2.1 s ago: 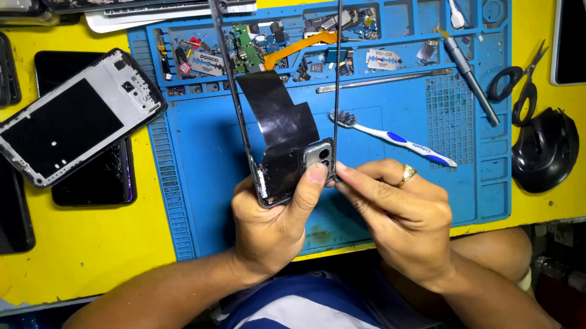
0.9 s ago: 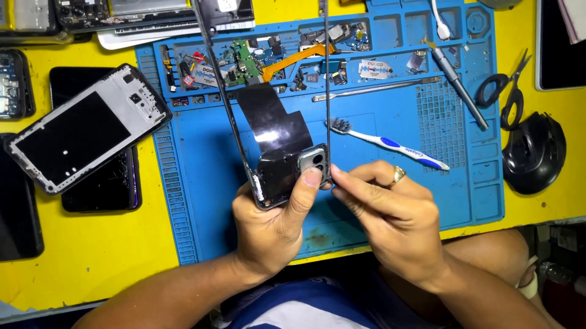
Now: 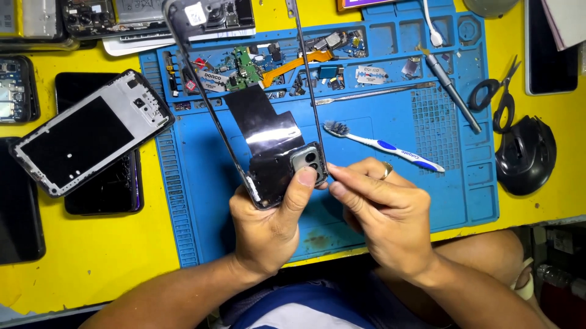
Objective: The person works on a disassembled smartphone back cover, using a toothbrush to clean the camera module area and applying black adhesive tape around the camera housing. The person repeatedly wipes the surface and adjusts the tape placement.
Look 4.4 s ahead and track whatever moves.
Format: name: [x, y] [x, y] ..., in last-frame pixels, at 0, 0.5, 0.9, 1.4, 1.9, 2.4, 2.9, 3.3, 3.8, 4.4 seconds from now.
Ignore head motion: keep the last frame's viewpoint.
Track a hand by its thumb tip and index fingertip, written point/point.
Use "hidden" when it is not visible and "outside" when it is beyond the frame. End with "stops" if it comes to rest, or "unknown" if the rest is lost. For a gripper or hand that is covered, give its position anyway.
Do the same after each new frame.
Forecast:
black phone back frame with camera housing: [255, 103] [268, 98] [276, 110] [295, 120] [309, 115] [325, 113] [384, 164] [357, 200] [339, 182] [336, 178]
silver craft knife: hidden hidden [375, 214] [369, 218] [386, 200] [531, 174] [433, 248] [376, 230] [374, 202] hidden
left hand: [308, 173]/[317, 172] [310, 171]/[324, 181] [321, 188]/[321, 178] [331, 190]/[329, 191] [331, 186]/[333, 194] [331, 182]/[336, 188] [356, 223]/[345, 231] [314, 222]/[311, 192] [301, 200]/[299, 168] [294, 191]/[291, 179]
right hand: [332, 190]/[333, 168] [346, 187]/[336, 167] [338, 193]/[347, 179] [337, 190]/[351, 184] [355, 175]/[364, 184] [522, 151]/[511, 162] [409, 241]/[395, 211] [373, 230]/[365, 217] [355, 212]/[353, 176] [324, 203]/[320, 201]

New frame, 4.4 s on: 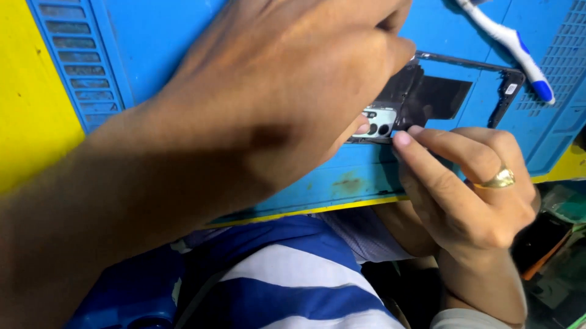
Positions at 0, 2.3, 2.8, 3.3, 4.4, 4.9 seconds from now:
black phone back frame with camera housing: [435, 99] [447, 94] stops
left hand: [356, 110]/[361, 86] [363, 117]/[411, 35] [366, 118]/[411, 33] [374, 125]/[418, 42] [384, 119]/[412, 69] [384, 119]/[407, 77]

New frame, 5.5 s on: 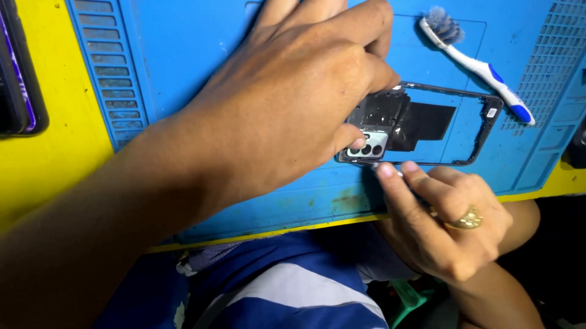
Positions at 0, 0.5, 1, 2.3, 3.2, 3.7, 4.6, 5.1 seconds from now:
silver craft knife: [403, 175] [404, 172] [441, 171] [438, 171] [434, 175] [426, 176] outside outside
left hand: [362, 144]/[379, 100] [360, 145]/[375, 110] [362, 146]/[380, 102] [364, 148]/[372, 107] [363, 148]/[374, 109] [361, 146]/[371, 112] [360, 144]/[397, 76] [356, 136]/[387, 70]
right hand: [388, 182]/[387, 171] [396, 171]/[387, 165] [392, 165]/[386, 158] [393, 177]/[383, 159] [407, 190]/[375, 161] [392, 196]/[371, 159] outside unknown

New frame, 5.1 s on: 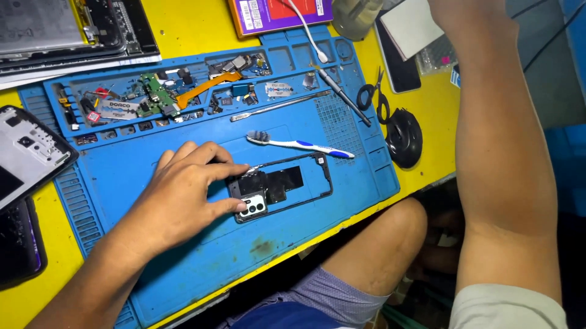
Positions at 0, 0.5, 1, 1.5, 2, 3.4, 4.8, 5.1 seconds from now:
silver craft knife: [394, 74] [349, 89] [263, 213] [262, 217] [289, 215] [275, 215] [261, 221] [260, 223]
left hand: [245, 209]/[249, 169] [246, 207]/[251, 170] [249, 208]/[253, 180] [253, 209]/[251, 190] [251, 211]/[247, 192] [249, 211]/[245, 192] [245, 207]/[252, 182] [245, 209]/[251, 185]

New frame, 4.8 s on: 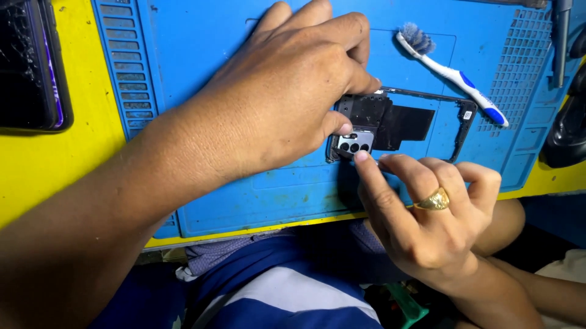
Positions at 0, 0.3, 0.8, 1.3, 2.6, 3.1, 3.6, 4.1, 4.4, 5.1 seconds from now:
white and blue toothbrush: [455, 77] [455, 77] [455, 77] [455, 77] [455, 77] [455, 77] [442, 162] [408, 189] [408, 168] [470, 187]
silver craft knife: [389, 168] [395, 174] [386, 168] [405, 167] [388, 166] [528, 70] [502, 96] stops
left hand: [352, 133]/[379, 101] [350, 135]/[378, 105] [351, 133]/[378, 97] [352, 135]/[380, 96] [352, 132]/[384, 91] [354, 137]/[385, 90] [352, 134]/[381, 94] stops
right hand: [368, 164]/[358, 154] [367, 164]/[356, 156] [370, 176]/[358, 160] [387, 194]/[381, 164] [376, 174]/[368, 162] [488, 75]/[498, 57] [443, 167]/[442, 156] [417, 201]/[399, 180] [420, 184]/[397, 168] [477, 205]/[469, 181]

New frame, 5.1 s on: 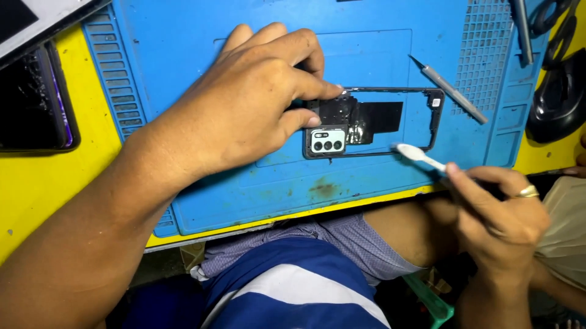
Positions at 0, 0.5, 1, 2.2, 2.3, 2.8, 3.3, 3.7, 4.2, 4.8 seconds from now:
black phone back frame with camera housing: [373, 122] [383, 123] [381, 106] [387, 121] [387, 121] [390, 114] [411, 97] [425, 113] [349, 147] [329, 179]
white and blue toothbrush: [453, 173] [454, 192] [451, 208] [373, 229] [408, 204] [457, 167] [478, 136] [470, 80] [422, 90] [479, 85]
left hand: [317, 125]/[341, 96] [327, 119]/[344, 94] [320, 154]/[340, 71] [318, 60]/[324, 42] [316, 54]/[323, 36] [321, 153]/[346, 76] [341, 161]/[337, 72] [343, 133]/[374, 50] [343, 67]/[368, 89] [350, 90]/[373, 99]
right hand: [460, 190]/[448, 167] [464, 195]/[457, 184] [449, 220]/[460, 200] [380, 272]/[374, 244] [398, 241]/[381, 214] [450, 181]/[469, 160] [479, 141]/[498, 114] [445, 112]/[448, 93] [411, 120]/[383, 116] [478, 91]/[477, 52]

